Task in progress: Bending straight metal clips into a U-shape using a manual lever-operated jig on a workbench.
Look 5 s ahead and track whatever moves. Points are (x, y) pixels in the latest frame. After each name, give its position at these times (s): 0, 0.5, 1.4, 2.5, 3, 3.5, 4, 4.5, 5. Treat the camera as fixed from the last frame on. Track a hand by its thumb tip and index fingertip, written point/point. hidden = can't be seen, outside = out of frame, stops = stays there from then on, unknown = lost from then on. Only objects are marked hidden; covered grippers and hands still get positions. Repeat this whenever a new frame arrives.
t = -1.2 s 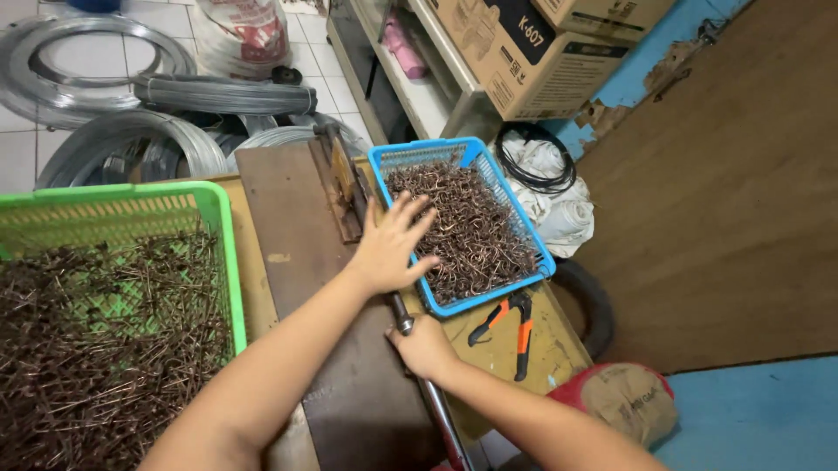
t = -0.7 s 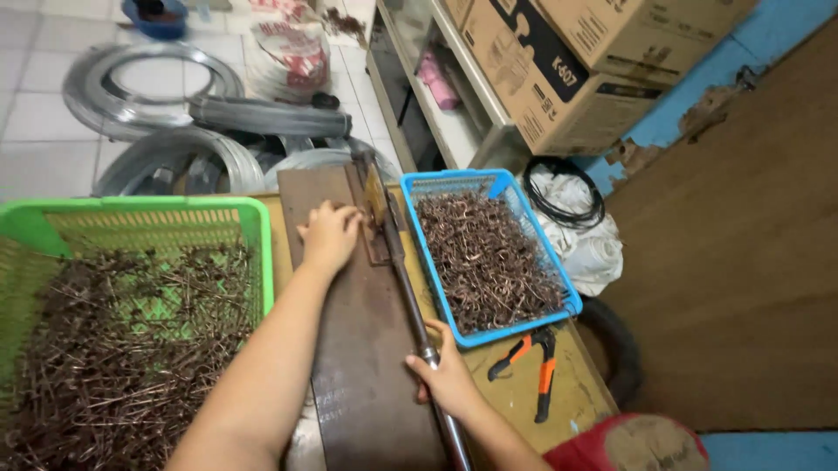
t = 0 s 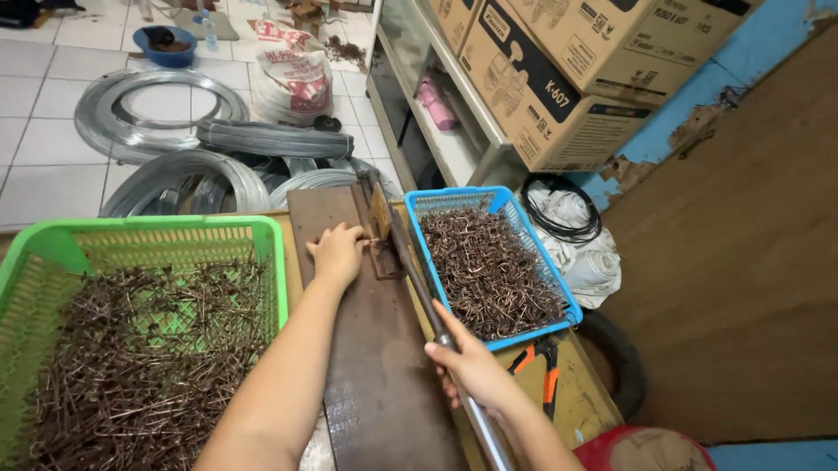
steel jig lever handle: (437, 327) (427, 337) (422, 347) (424, 351) (425, 350) (424, 349) (423, 345) (421, 341) (424, 349)
thin copper-colored wire clip: (371, 241) (340, 256) hidden hidden hidden hidden hidden hidden hidden
thin copper-colored wire clip: hidden hidden hidden hidden hidden (150, 345) (146, 334) (179, 314) (311, 269)
left hand: (362, 240)/(367, 243) (330, 253)/(324, 254) (279, 274)/(244, 243) (208, 372)/(208, 363) (171, 379)/(201, 371) (143, 335)/(152, 317) (135, 326)/(150, 321) (170, 322)/(185, 317) (300, 287)/(300, 276)
right hand: (428, 349)/(438, 301) (416, 362)/(428, 315) (410, 364)/(422, 322) (413, 365)/(423, 325) (413, 366)/(425, 322) (413, 365)/(425, 321) (414, 365)/(426, 321) (413, 366)/(425, 321) (406, 376)/(423, 327)

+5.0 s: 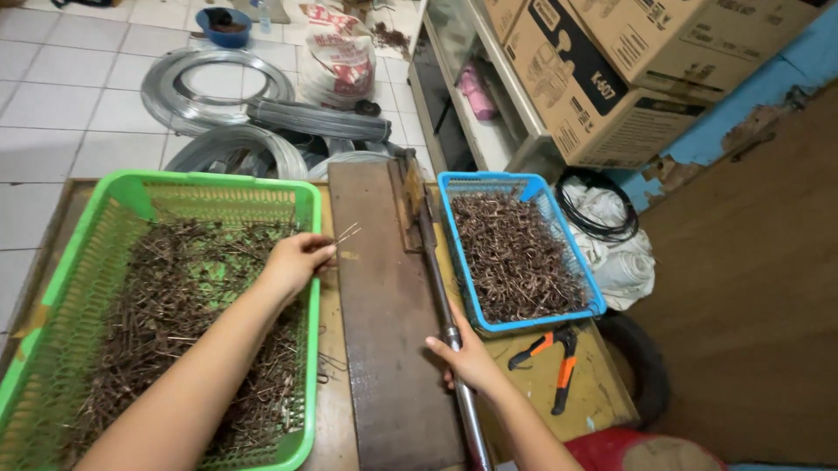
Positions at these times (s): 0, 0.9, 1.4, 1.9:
steel jig lever handle: (446, 318) (462, 301) stops
thin copper-colored wire clip: (346, 234) (389, 211) (391, 211) (396, 215)
left hand: (335, 250)/(335, 240) (378, 215)/(375, 212) (382, 214)/(377, 214) (388, 217)/(384, 214)
right hand: (427, 341)/(448, 299) (445, 326)/(462, 280) stops

